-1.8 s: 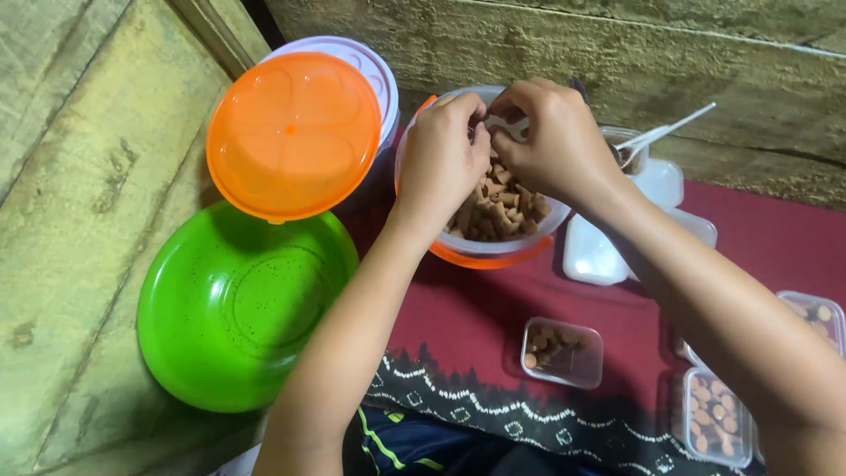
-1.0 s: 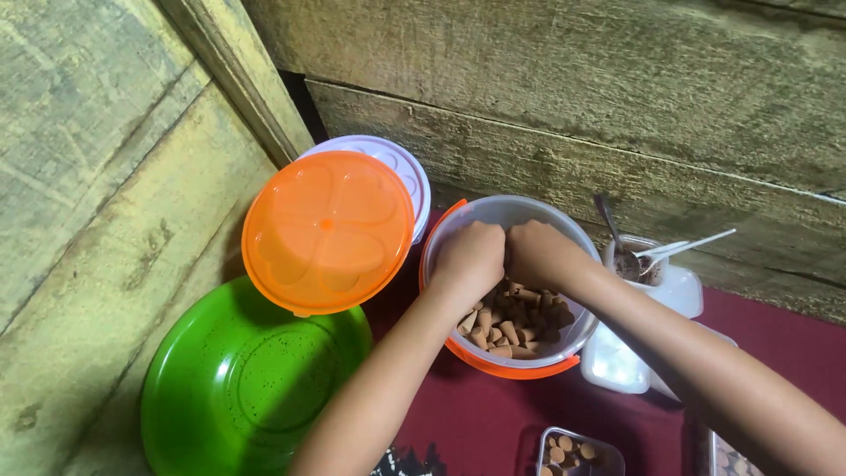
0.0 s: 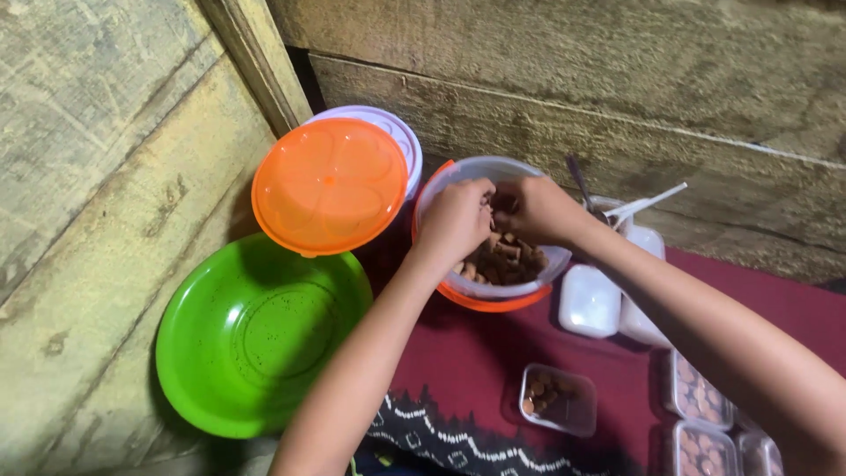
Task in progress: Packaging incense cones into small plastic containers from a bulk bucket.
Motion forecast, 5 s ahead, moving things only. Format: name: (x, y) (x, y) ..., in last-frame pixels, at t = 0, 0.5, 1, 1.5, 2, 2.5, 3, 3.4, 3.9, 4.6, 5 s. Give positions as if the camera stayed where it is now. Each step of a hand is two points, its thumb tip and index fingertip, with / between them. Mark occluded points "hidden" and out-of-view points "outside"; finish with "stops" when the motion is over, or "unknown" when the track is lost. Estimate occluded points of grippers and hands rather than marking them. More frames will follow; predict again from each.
brown incense cone: (498, 205) (569, 315) (582, 398) (584, 400) (574, 394) (564, 386) (562, 384) (560, 384) (563, 385) (581, 392) (581, 392)
left hand: (483, 208)/(492, 199) (546, 307)/(561, 295) (525, 366)/(536, 352) (517, 360)/(527, 349) (515, 357)/(525, 346) (510, 356)/(520, 345) (510, 356)/(521, 346) (511, 357)/(521, 347) (513, 356)/(523, 347) (510, 364)/(516, 351) (521, 378)/(527, 368)
right hand: (486, 217)/(491, 209) (569, 330)/(565, 312) (590, 406)/(590, 391) (589, 415)/(593, 385) (582, 409)/(579, 399) (572, 410)/(578, 413) (567, 409)/(569, 409) (565, 406)/(567, 405) (569, 409)/(569, 407) (595, 410)/(606, 407) (591, 412)/(605, 414)

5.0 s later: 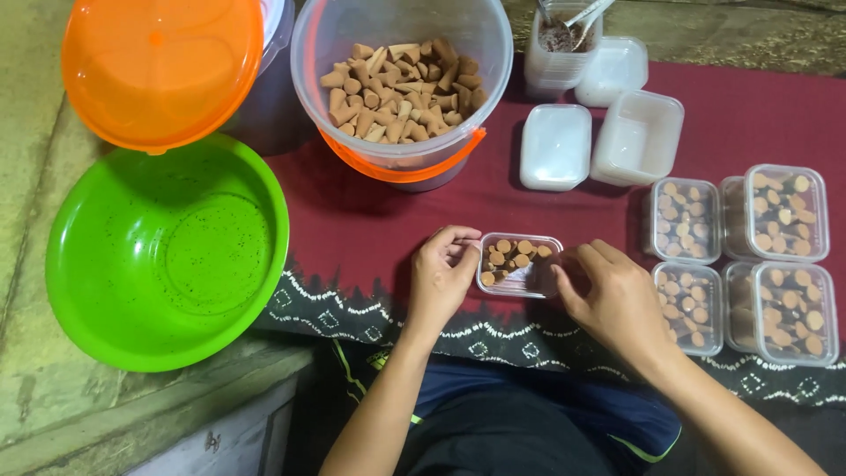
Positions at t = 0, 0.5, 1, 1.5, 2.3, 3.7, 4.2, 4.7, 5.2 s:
brown incense cone: hidden hidden hidden hidden (416, 23) (533, 258) stops
left hand: (474, 250)/(480, 238) (470, 220)/(477, 192) (400, 35)/(404, 14) (416, 71)/(410, 67) (401, 55)/(408, 50) (483, 249)/(490, 238) stops
right hand: (556, 270)/(572, 269) (551, 219)/(557, 196) (444, 27)/(451, 9) (442, 61)/(454, 55) (422, 40)/(401, 30) (551, 270)/(543, 261) (545, 269)/(542, 265) stops

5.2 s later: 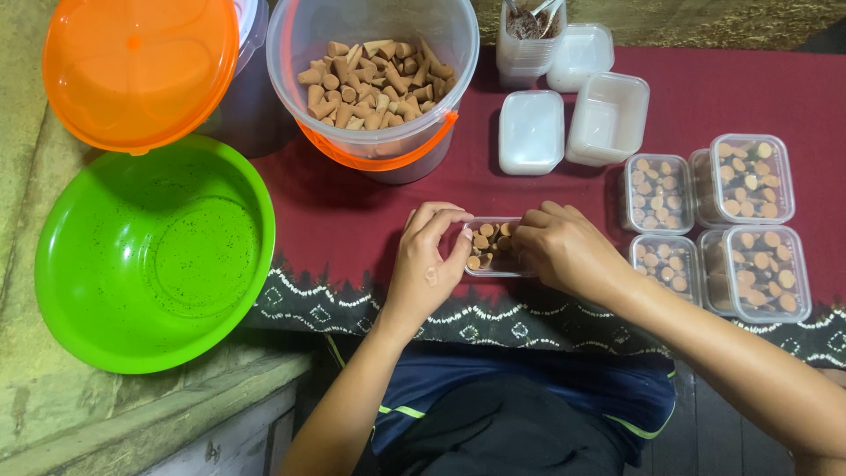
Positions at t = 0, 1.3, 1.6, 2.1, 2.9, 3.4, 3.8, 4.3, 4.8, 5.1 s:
left hand: (465, 232)/(470, 221) (467, 230)/(472, 219) (464, 230)/(471, 216) (463, 235)/(469, 213) (451, 223)/(458, 205) (387, 90)/(391, 57) (371, 30)/(377, 32) (385, 78)/(383, 79) (373, 73)/(377, 71) (369, 23)/(385, 13)
right hand: (526, 253)/(523, 250) (526, 258)/(508, 211) (521, 270)/(510, 214) (551, 258)/(549, 216) (539, 225)/(541, 186) (440, 107)/(436, 55) (396, 42)/(399, 33) (388, 68)/(394, 59) (385, 74)/(393, 61) (387, 28)/(389, 13)

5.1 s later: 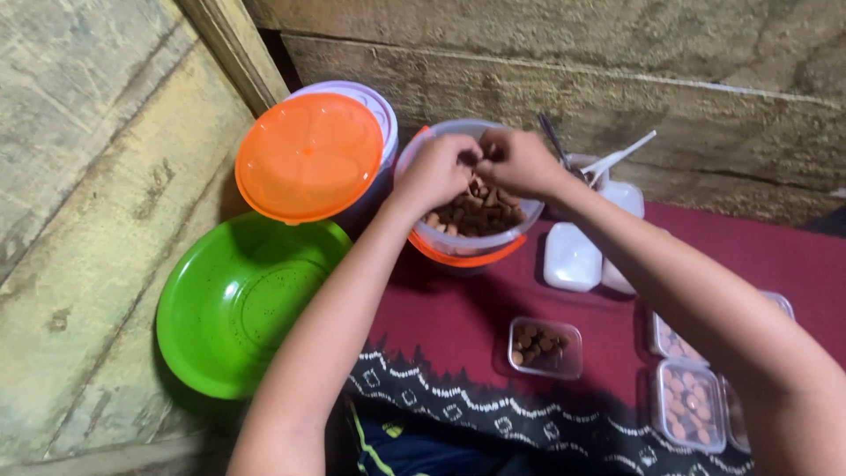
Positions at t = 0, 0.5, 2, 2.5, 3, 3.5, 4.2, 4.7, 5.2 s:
brown incense cone: (480, 164) (547, 232) (571, 351) (564, 350) hidden hidden hidden hidden hidden
left hand: (469, 163)/(481, 159) (534, 235)/(557, 231) (536, 367)/(560, 355) (532, 366)/(554, 356) (536, 366)/(552, 360) (535, 366)/(552, 359) (535, 366)/(551, 359) (533, 361)/(556, 347) (519, 342)/(544, 334)
right hand: (478, 166)/(480, 156) (541, 239)/(542, 214) (576, 363)/(577, 355) (572, 361)/(574, 355) (571, 356)/(574, 362) (571, 355)/(574, 364) (571, 365)/(572, 360) (572, 361)/(578, 362) (578, 366)/(583, 338)

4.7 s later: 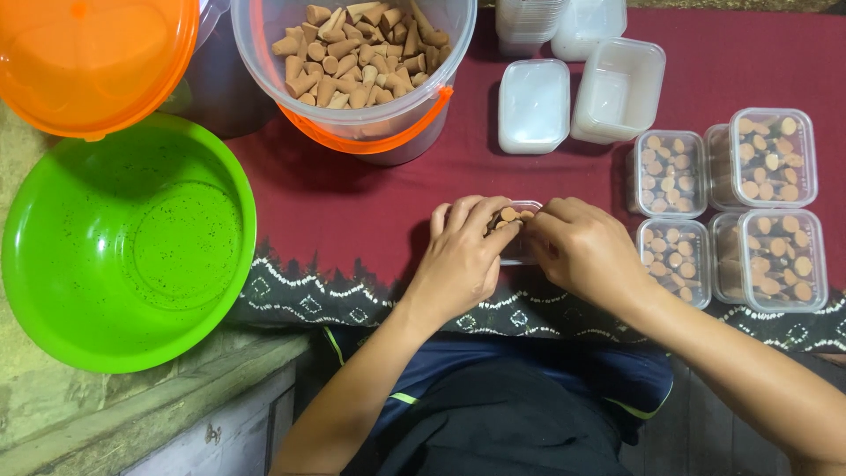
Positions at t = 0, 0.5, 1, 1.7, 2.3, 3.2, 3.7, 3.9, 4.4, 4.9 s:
left hand: (490, 250)/(516, 229) (470, 234)/(498, 218) (486, 240)/(507, 230) (487, 246)/(502, 236) (484, 245)/(504, 233) (362, 67)/(367, 33) (335, 14)/(337, 1) (342, 31)/(346, 28) (351, 36)/(355, 35) (353, 37)/(352, 32)
right hand: (539, 238)/(546, 238) (544, 245)/(548, 211) (535, 232)/(535, 230) (531, 231)/(537, 237) (528, 243)/(536, 236) (395, 66)/(392, 20) outside (356, 32)/(369, 24) (359, 45)/(368, 33) (370, 29)/(375, 22)

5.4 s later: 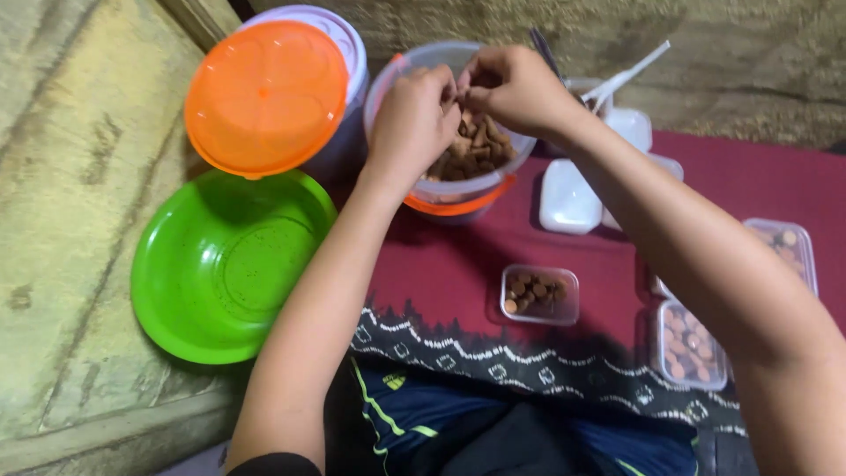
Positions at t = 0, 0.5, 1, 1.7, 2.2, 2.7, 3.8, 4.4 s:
brown incense cone: (461, 95) (554, 225) (551, 304) (562, 302) (573, 298) (541, 292) (537, 291) (535, 288)
left hand: (454, 106)/(446, 103) (543, 247)/(549, 232) (501, 307)/(523, 299) (494, 302)/(517, 298) (498, 302)/(517, 295) stops
right hand: (469, 97)/(462, 94) (550, 230)/(548, 216) (557, 313)/(557, 300) (567, 306)/(567, 289) (571, 307)/(575, 292) (554, 313)/(548, 306) (533, 316)/(541, 316) (540, 310)/(544, 313)

